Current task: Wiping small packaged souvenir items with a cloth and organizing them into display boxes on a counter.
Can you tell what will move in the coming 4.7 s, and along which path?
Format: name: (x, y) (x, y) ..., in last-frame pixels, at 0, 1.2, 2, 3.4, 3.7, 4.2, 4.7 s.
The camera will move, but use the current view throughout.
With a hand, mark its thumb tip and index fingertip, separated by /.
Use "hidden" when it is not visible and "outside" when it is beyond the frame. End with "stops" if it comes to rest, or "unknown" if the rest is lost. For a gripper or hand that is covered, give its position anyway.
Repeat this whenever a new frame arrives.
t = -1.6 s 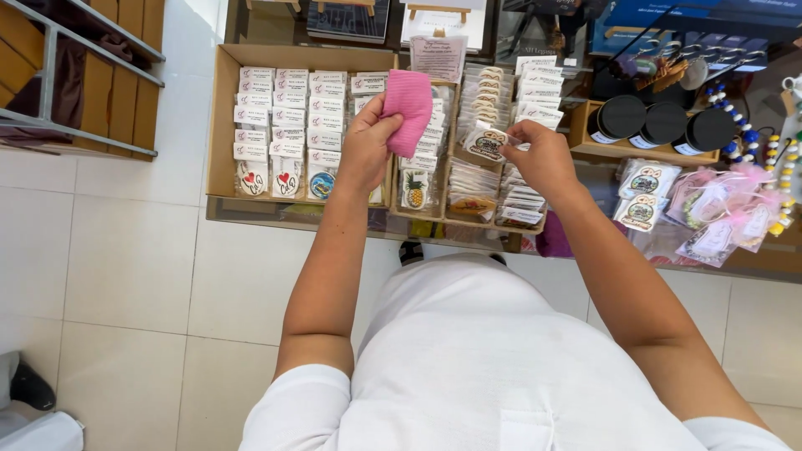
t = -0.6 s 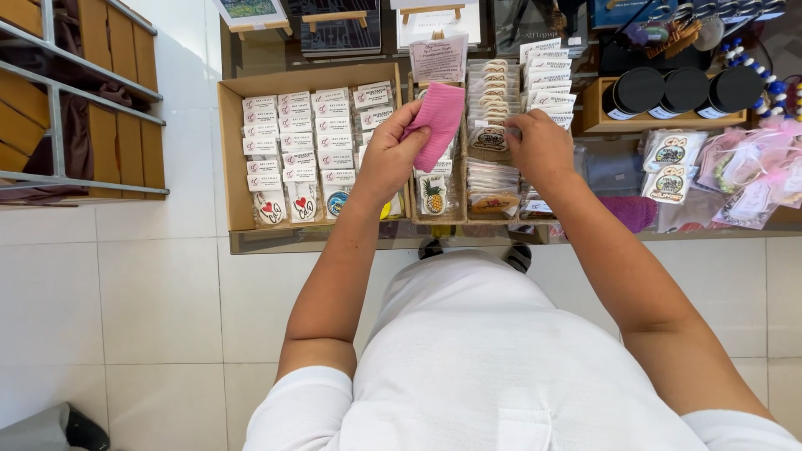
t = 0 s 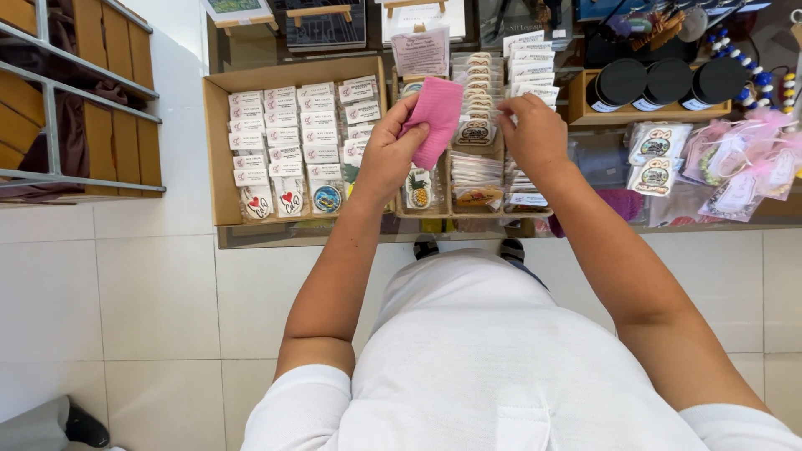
pink cloth: (435, 120) (598, 170) (600, 176) (535, 122) (516, 156) (421, 116) (421, 117)
packaged jeepney souvenir magnet: (654, 178) (656, 179) (654, 170) (593, 173) (557, 165) (501, 122) (479, 139)
left hand: (426, 125)/(430, 93) (605, 170)/(599, 156) (598, 166)/(600, 160) (526, 128)/(538, 102) (519, 160)/(538, 139) (409, 117)/(411, 96) (408, 118)/(413, 94)
right hand: (498, 117)/(502, 111) (633, 194)/(645, 158) (642, 165)/(637, 158) (583, 169)/(570, 149) (555, 157)/(550, 147) (512, 123)/(520, 111) (492, 139)/(499, 131)

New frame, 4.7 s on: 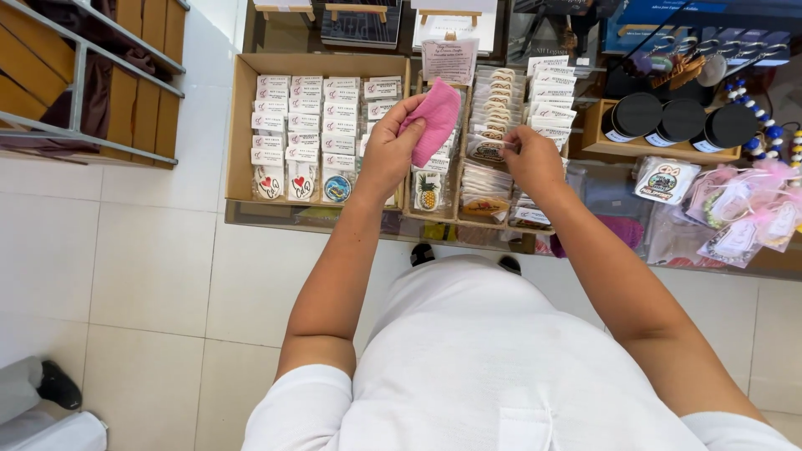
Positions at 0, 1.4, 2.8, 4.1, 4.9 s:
pink cloth: (436, 120) (444, 127) (609, 170) (613, 185) (608, 172)
packaged jeepney souvenir magnet: (489, 149) (482, 144) (510, 143) stops
packaged jeepney souvenir magnet: (663, 180) (663, 180) hidden (640, 179) (652, 180)
left hand: (424, 120)/(431, 97) (434, 129)/(440, 106) (604, 162)/(610, 133) (621, 184)/(608, 164) (613, 176)/(603, 153)
right hand: (501, 151)/(508, 144) (490, 153)/(501, 112) (626, 162)/(620, 155) (642, 191)/(661, 165) (661, 172)/(653, 166)

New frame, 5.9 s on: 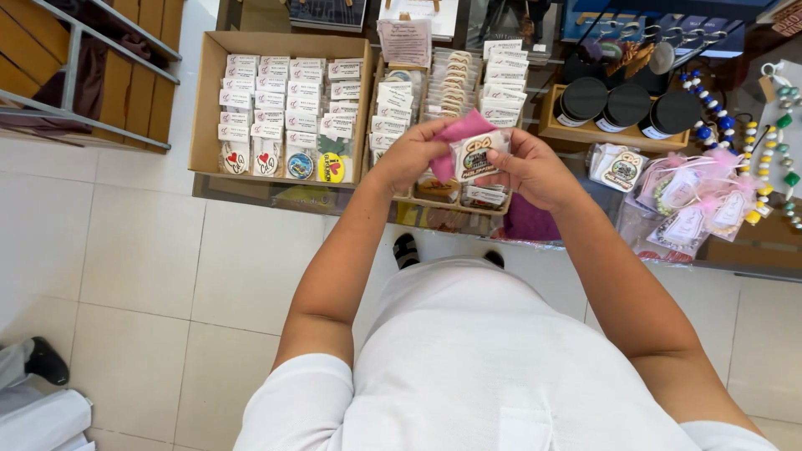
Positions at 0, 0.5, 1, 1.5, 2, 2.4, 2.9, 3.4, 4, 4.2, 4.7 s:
pink cloth: (459, 135) (379, 101) (395, 105) (399, 112) (406, 117) (446, 122) (551, 177) (575, 196) (571, 201) (580, 189) (605, 200)
packaged jeepney souvenir magnet: (479, 157) (477, 125) (475, 142) (472, 142) (471, 141) (460, 139) (447, 136) stops
packaged jeepney souvenir magnet: (622, 170) (622, 170) (622, 170) (622, 170) (622, 170) (622, 170) (632, 168) (629, 174) (636, 182) (643, 173) (613, 170)
left hand: (450, 148)/(467, 124) (370, 103)/(375, 79) (387, 108)/(395, 81) (390, 115)/(397, 89) (397, 121)/(404, 93) (446, 128)/(445, 95) (557, 183)/(560, 170) (581, 201)/(579, 186) (573, 198)/(566, 181) (579, 197)/(579, 172) (587, 221)/(610, 202)
right hand: (493, 151)/(482, 139) (492, 131)/(499, 119) (485, 147)/(488, 138) (484, 147)/(488, 138) (482, 141)/(491, 131) (523, 139)/(533, 133) (625, 176)/(640, 155) (612, 190)/(634, 154) (623, 188)/(636, 180) (637, 172)/(633, 168) (615, 178)/(603, 173)

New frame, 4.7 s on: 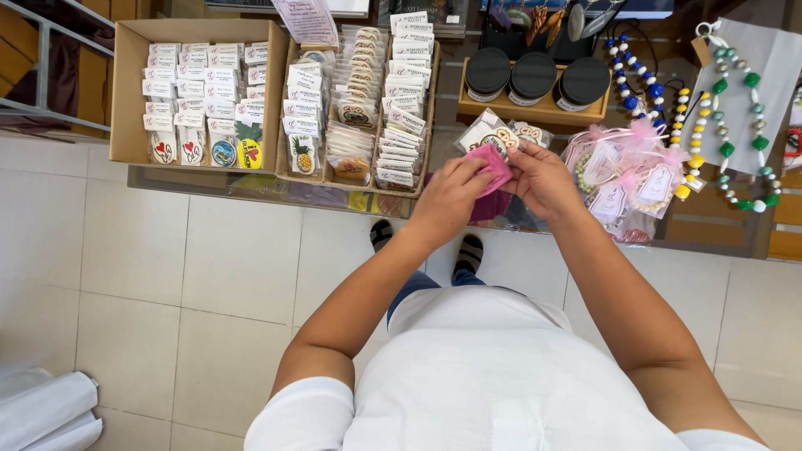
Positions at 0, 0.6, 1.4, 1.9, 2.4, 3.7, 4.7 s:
pink cloth: (489, 169) (386, 109) (275, 67) (283, 68) (287, 72) (303, 84) (381, 102)
packaged jeepney souvenir magnet: (491, 138) (447, 146) (352, 104) (364, 116) (367, 108) (371, 111) hidden
left hand: (474, 191)/(492, 171) (377, 126)/(389, 97) (260, 76)/(262, 48) (271, 78)/(275, 48) (273, 82)/(279, 53) (289, 92)/(296, 65) (371, 107)/(377, 80)
right hand: (513, 147)/(503, 143) (470, 140)/(466, 137) (391, 115)/(398, 101) (401, 126)/(408, 120) (403, 123)/(409, 119) (396, 128)/(392, 121) (425, 138)/(420, 126)

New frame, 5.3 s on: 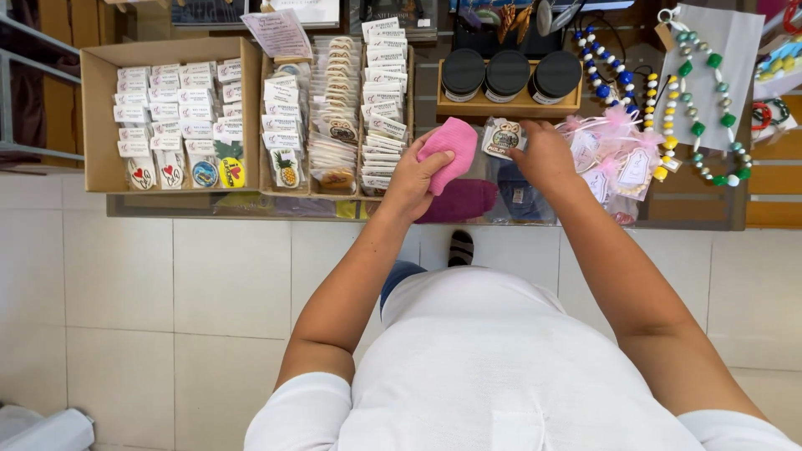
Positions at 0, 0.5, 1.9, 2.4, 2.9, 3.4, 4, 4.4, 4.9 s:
pink cloth: (450, 152) (459, 161) (451, 131) (393, 125) (300, 143) (333, 188) (344, 201) stops
packaged jeepney souvenir magnet: (504, 139) (507, 150) (470, 143) (409, 148) (364, 116) (371, 121) (377, 126) (379, 136) (370, 135)
left hand: (450, 152)/(446, 130) (460, 161)/(465, 151) (439, 155)/(457, 134) (381, 134)/(400, 112) (296, 118)/(309, 111) (351, 183)/(357, 129) (359, 195)/(362, 149) stops
right hand: (508, 153)/(523, 122) (511, 157)/(527, 143) (476, 142)/(471, 132) (427, 144)/(422, 134) (387, 122)/(392, 110) (392, 130)/(398, 120) (393, 135)/(398, 125) (396, 141)/(398, 133) (386, 133)/(390, 129)

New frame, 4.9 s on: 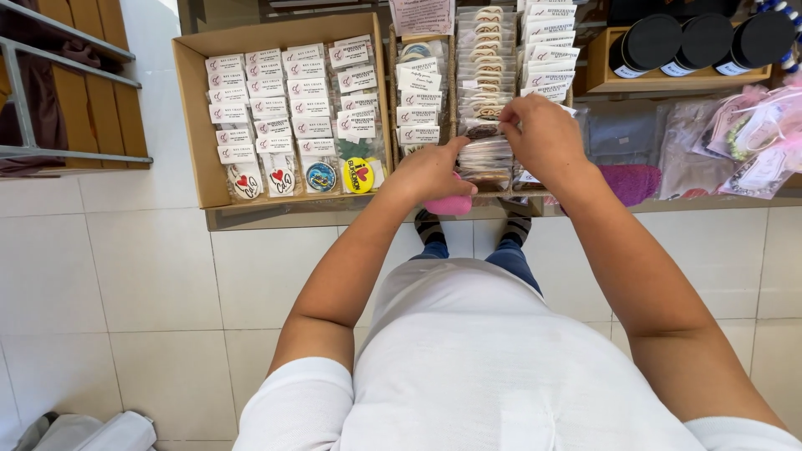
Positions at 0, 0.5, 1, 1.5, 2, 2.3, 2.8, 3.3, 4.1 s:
pink cloth: (449, 204) (464, 114) (483, 136) (476, 122) (476, 121) (463, 110) (450, 117) (416, 106) (409, 113)
left hand: (471, 196)/(464, 140) (467, 130)/(474, 96) (468, 135)/(488, 124) (465, 125)/(477, 112) (464, 126)/(478, 108) (455, 117)/(467, 93) (438, 124)/(452, 99) (405, 103)/(404, 72) (393, 111)/(393, 90)
right hand: (504, 127)/(507, 122) (494, 154)/(487, 136) (493, 159)/(497, 147) (492, 163)/(482, 136) (491, 162)/(495, 129) (493, 161)/(482, 138) (490, 161)/(481, 145) (488, 141)/(479, 135) (465, 144)/(472, 135)

